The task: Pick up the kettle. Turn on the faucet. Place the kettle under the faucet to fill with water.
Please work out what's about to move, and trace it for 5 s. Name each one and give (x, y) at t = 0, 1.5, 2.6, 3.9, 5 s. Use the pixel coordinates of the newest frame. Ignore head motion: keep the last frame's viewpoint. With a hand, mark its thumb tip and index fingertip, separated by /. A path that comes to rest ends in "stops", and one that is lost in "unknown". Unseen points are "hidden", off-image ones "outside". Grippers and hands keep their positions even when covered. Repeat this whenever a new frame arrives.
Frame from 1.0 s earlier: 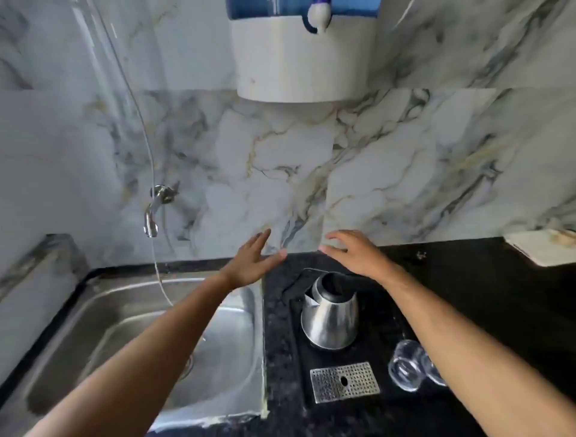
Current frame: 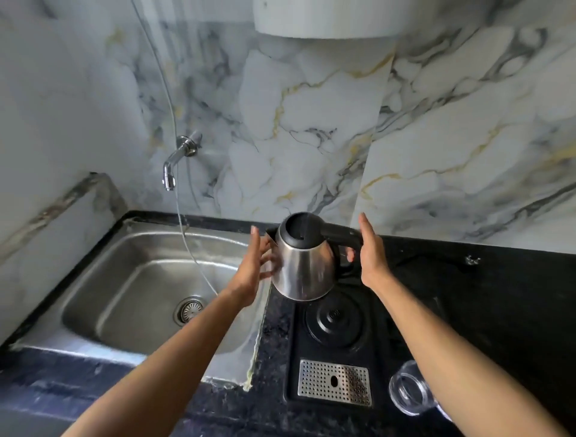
stainless steel electric kettle: (303, 261) (167, 238) (164, 224) stops
left hand: (258, 226)/(285, 235) (168, 177)/(162, 179) (171, 175)/(164, 182) (169, 171)/(160, 179) (148, 156)/(164, 175)
right hand: (359, 214)/(351, 247) (217, 214)/(205, 226) (215, 201)/(203, 212) stops

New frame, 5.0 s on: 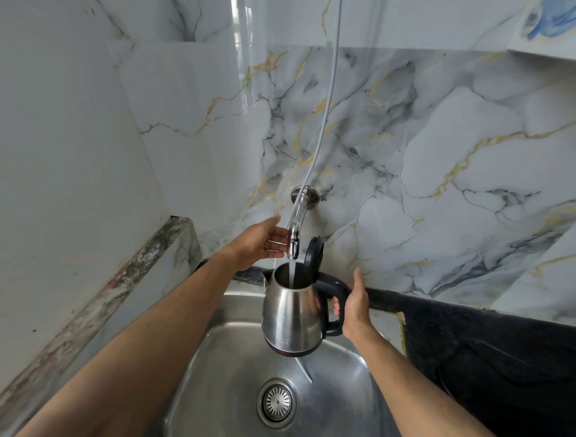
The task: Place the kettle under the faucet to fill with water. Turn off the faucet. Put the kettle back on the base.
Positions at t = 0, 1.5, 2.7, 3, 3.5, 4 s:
stainless steel electric kettle: (293, 313) (293, 311) (441, 390) outside outside outside
left hand: (278, 215)/(292, 238) (305, 247)/(292, 242) (447, 337)/(447, 327) (488, 339)/(527, 364) (567, 415)/outside (541, 413)/(572, 436)
right hand: (354, 271)/(335, 290) (355, 270)/(334, 288) (544, 337)/(505, 363) outside outside outside

